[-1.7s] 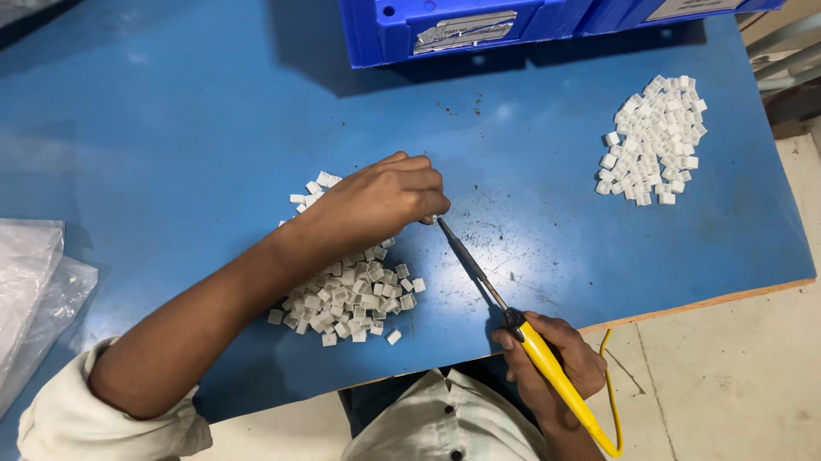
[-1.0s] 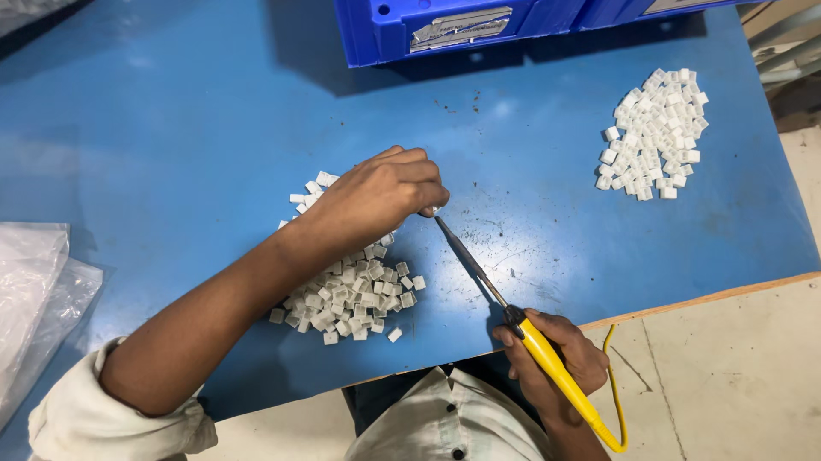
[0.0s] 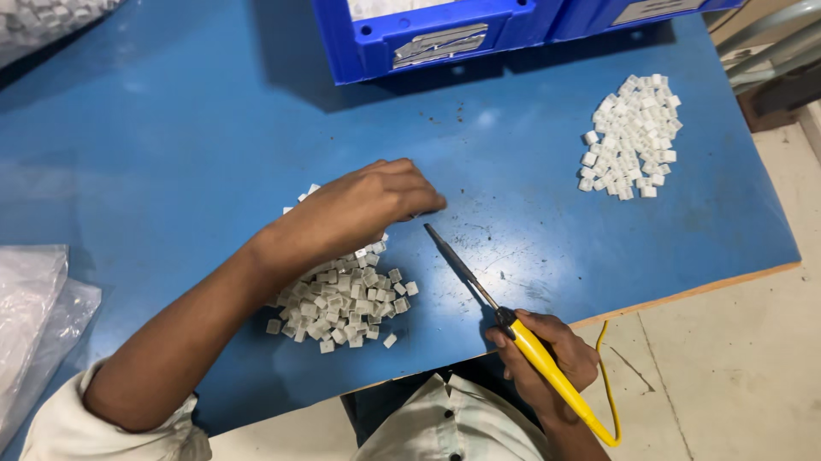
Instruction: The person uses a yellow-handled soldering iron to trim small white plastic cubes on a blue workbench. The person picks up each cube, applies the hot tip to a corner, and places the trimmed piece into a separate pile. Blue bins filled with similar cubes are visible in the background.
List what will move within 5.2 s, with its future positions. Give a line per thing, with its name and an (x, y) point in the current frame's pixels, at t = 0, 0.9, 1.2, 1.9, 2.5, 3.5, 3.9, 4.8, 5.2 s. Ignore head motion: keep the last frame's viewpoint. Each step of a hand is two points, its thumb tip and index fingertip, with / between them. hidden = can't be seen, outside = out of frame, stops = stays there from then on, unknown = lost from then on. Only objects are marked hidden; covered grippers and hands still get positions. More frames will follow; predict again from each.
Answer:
small white plastic cube: hidden (427, 225) (423, 220) (417, 214) (534, 175) stops
small white plastic cube: hidden hidden hidden hidden hidden (401, 218) (406, 219) (419, 227) (422, 224)
left hand: (409, 216)/(440, 203) (406, 222)/(426, 218) (412, 220)/(427, 213) (402, 216)/(406, 207) (385, 230)/(385, 233) (392, 226)/(403, 221) (399, 227)/(407, 218) (408, 231)/(422, 224) (411, 227)/(426, 220)

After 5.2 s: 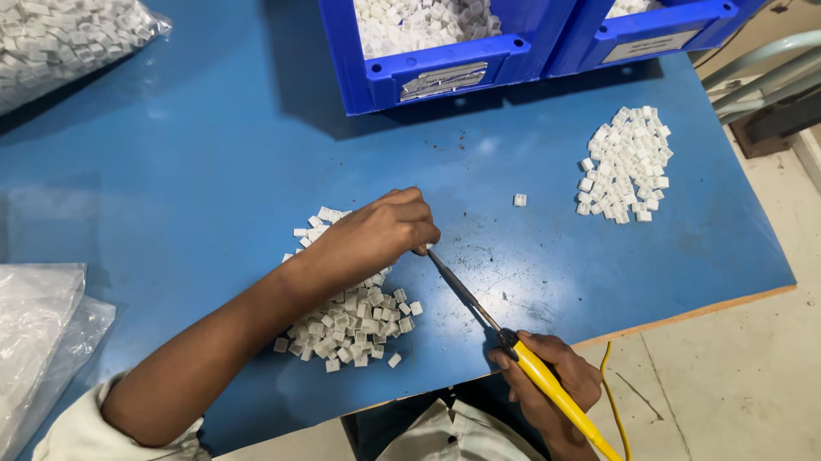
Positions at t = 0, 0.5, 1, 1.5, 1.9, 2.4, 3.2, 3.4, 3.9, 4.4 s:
small white plastic cube: (428, 246) (430, 246) (431, 246) (431, 248) (430, 247) (526, 202) stops
left hand: (418, 248)/(432, 242) (405, 239)/(444, 236) (415, 245)/(423, 241) (412, 248)/(429, 240) (410, 243)/(424, 239) (404, 279)/(410, 247) (411, 255)/(408, 248) (414, 246)/(421, 246) (408, 251)/(425, 247) (408, 243)/(420, 239)

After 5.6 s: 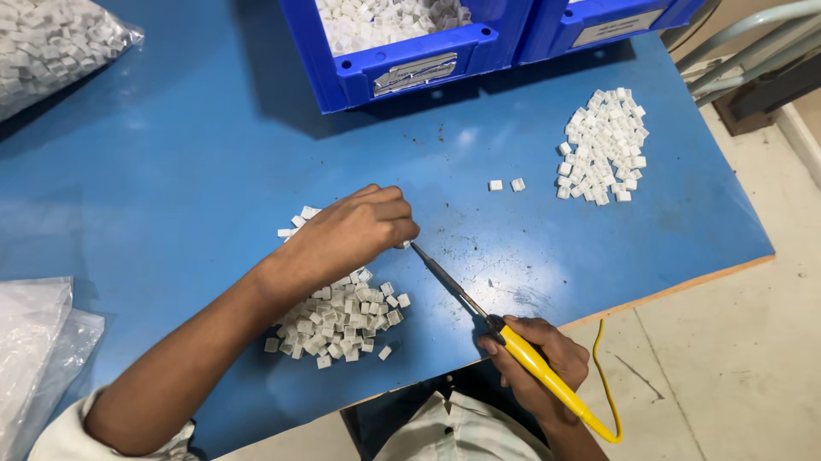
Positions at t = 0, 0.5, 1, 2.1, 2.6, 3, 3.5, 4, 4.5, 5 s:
small white plastic cube: (407, 243) (404, 234) (492, 186) stops
small white plastic cube: hidden hidden hidden (391, 234) (406, 241) stops
left hand: (392, 244)/(408, 237) (389, 233)/(401, 228) (394, 285)/(401, 256) (375, 234)/(387, 234) (397, 240)/(406, 240) (393, 244)/(405, 241) (397, 239)/(406, 237) (394, 240)/(418, 232) (399, 239)/(404, 239) (400, 247)/(405, 240)

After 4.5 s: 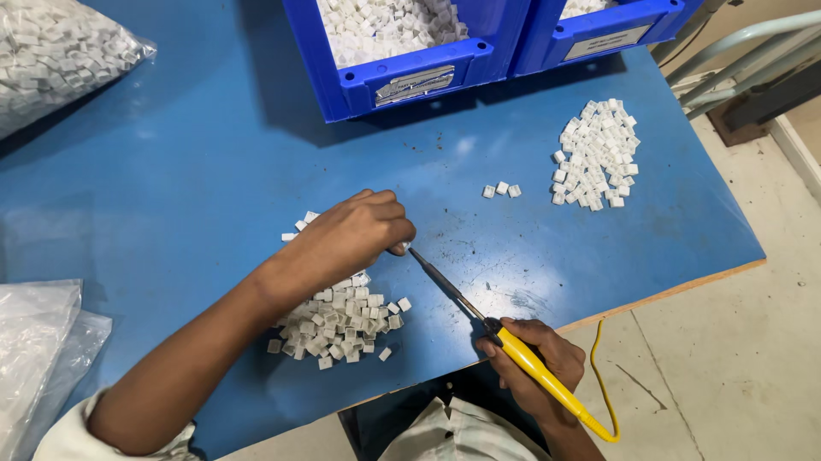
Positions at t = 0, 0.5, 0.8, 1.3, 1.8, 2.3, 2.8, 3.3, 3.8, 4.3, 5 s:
small white plastic cube: (405, 245) (408, 245) (408, 245) (452, 185) stops
small white plastic cube: hidden hidden hidden hidden hidden hidden (393, 236) (397, 243) (405, 250) stops
left hand: (396, 245)/(401, 245) (398, 253)/(402, 246) (397, 252)/(405, 244) (390, 259)/(390, 235) (396, 281)/(368, 271) (407, 310)/(397, 293) (392, 247)/(390, 236) (389, 243)/(394, 243) (396, 253)/(406, 246) (395, 254)/(405, 248) (392, 251)/(410, 242)

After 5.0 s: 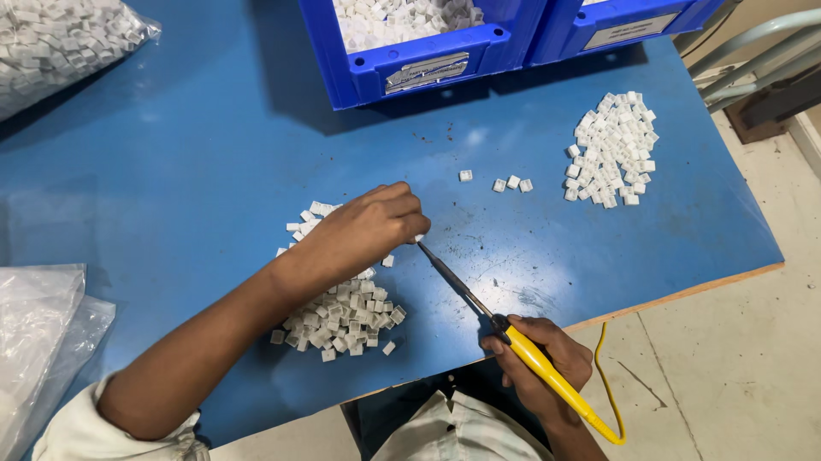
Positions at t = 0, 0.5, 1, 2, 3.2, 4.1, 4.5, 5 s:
small white plastic cube: (418, 237) (410, 232) (421, 231) (415, 233) (478, 188) stops
small white plastic cube: (387, 260) (387, 260) (387, 260) (387, 260) (416, 235) (410, 229) (411, 229) (417, 236)

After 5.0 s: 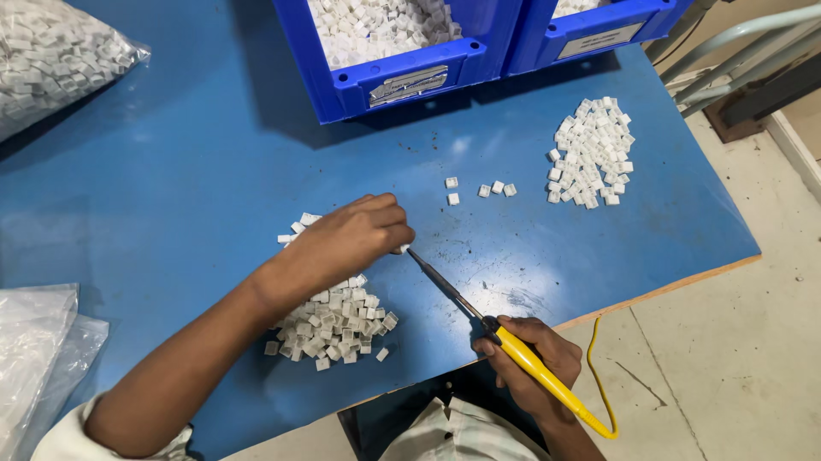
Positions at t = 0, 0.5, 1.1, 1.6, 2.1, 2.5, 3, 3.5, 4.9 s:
small white plastic cube: (404, 247) (405, 245) (461, 190) stops
left hand: (390, 248)/(405, 241) (388, 246)/(402, 239) (388, 273)/(404, 210) (355, 272)/(344, 257) (386, 253)/(384, 249) (395, 256)/(401, 237) (390, 247)/(405, 244) stops

